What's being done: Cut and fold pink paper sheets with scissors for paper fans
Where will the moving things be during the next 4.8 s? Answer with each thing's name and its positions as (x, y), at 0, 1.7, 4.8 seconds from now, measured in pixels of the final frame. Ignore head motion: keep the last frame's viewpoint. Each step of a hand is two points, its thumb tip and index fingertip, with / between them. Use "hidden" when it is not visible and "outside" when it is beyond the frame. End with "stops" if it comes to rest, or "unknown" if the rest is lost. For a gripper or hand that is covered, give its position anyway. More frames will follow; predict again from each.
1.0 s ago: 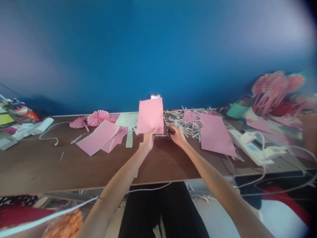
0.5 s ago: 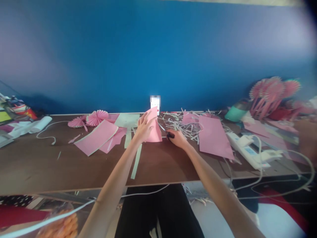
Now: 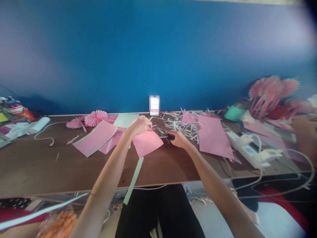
pink paper sheet with pale edges: (148, 142) (155, 157) (153, 142)
pale green paper strip: (133, 181) (152, 191) (111, 138)
left hand: (153, 130)/(150, 131) (156, 138)/(160, 135) (125, 154)/(123, 152)
right hand: (169, 140)/(164, 135) (161, 141)/(161, 134) (166, 139)/(163, 132)

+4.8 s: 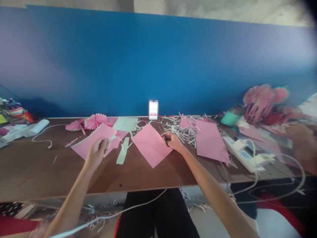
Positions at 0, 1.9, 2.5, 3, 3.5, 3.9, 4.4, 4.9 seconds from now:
pink paper sheet with pale edges: (152, 145) (153, 151) (153, 151) stops
pale green paper strip: (110, 140) (121, 141) stops
left hand: (124, 157)/(122, 155) (149, 137)/(148, 136) (149, 138)/(150, 138) (148, 138)/(149, 138) (149, 138)/(147, 137) (150, 139)/(150, 139) stops
right hand: (164, 142)/(162, 136) (171, 146)/(170, 147) (172, 146)/(169, 146) (171, 146)/(170, 147) (171, 146)/(167, 146) stops

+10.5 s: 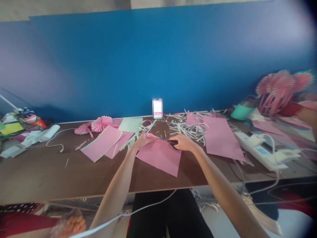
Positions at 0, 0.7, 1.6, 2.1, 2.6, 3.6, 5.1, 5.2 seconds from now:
pink paper sheet with pale edges: (159, 155) (160, 156) (159, 156) (159, 156) (160, 156) (160, 156) (161, 146) (160, 146)
black-handled scissors: (171, 141) (170, 142) (169, 142) (168, 142) (169, 142) (169, 143) (181, 132) (180, 133)
left hand: (156, 139)/(157, 139) (156, 140)/(156, 139) (157, 139)/(156, 140) (157, 139)/(156, 141) (157, 140)/(156, 142) (155, 141)/(156, 141) (153, 135)/(153, 133) (153, 135)/(153, 130)
right hand: (172, 145)/(171, 145) (172, 146)/(170, 146) (171, 146)/(172, 147) (171, 145)/(173, 147) (170, 145)/(172, 147) (171, 145)/(170, 146) (177, 135)/(175, 129) (177, 136)/(175, 132)

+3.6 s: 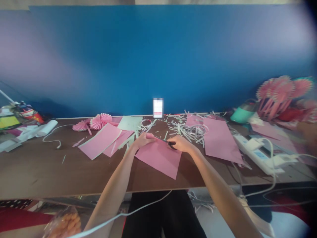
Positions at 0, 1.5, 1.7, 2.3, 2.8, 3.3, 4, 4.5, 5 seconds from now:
pink paper sheet with pale edges: (159, 156) (160, 146) (160, 146) (157, 149) stops
black-handled scissors: (169, 143) (180, 132) (180, 133) (183, 139) stops
left hand: (155, 140)/(155, 141) (152, 134)/(153, 132) (153, 134)/(153, 130) (152, 136)/(153, 135) stops
right hand: (171, 145)/(169, 147) (177, 135)/(175, 130) (177, 137)/(175, 133) (184, 145)/(182, 145) (188, 146)/(181, 146) (188, 146)/(182, 147) (188, 147)/(182, 147) stops

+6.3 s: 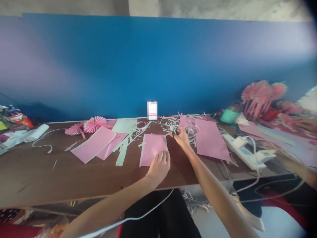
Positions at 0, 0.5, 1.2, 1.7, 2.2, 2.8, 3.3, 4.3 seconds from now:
pink paper sheet with pale edges: (154, 149) (155, 143) (153, 143) (152, 143) (152, 142) (152, 142) (152, 142) (153, 155)
left hand: (166, 162)/(170, 152) (169, 152)/(167, 147) (142, 139)/(142, 138) (136, 141)/(140, 137) (141, 138)/(144, 135) (155, 139)/(154, 136) (156, 143)/(159, 142) (160, 149)/(160, 145)
right hand: (173, 134)/(178, 129) (175, 136)/(173, 135) (172, 136)/(168, 134) (172, 136)/(168, 134) (171, 136)/(168, 135) (161, 138)/(159, 133) (167, 134)/(164, 134) (169, 138)/(169, 139)

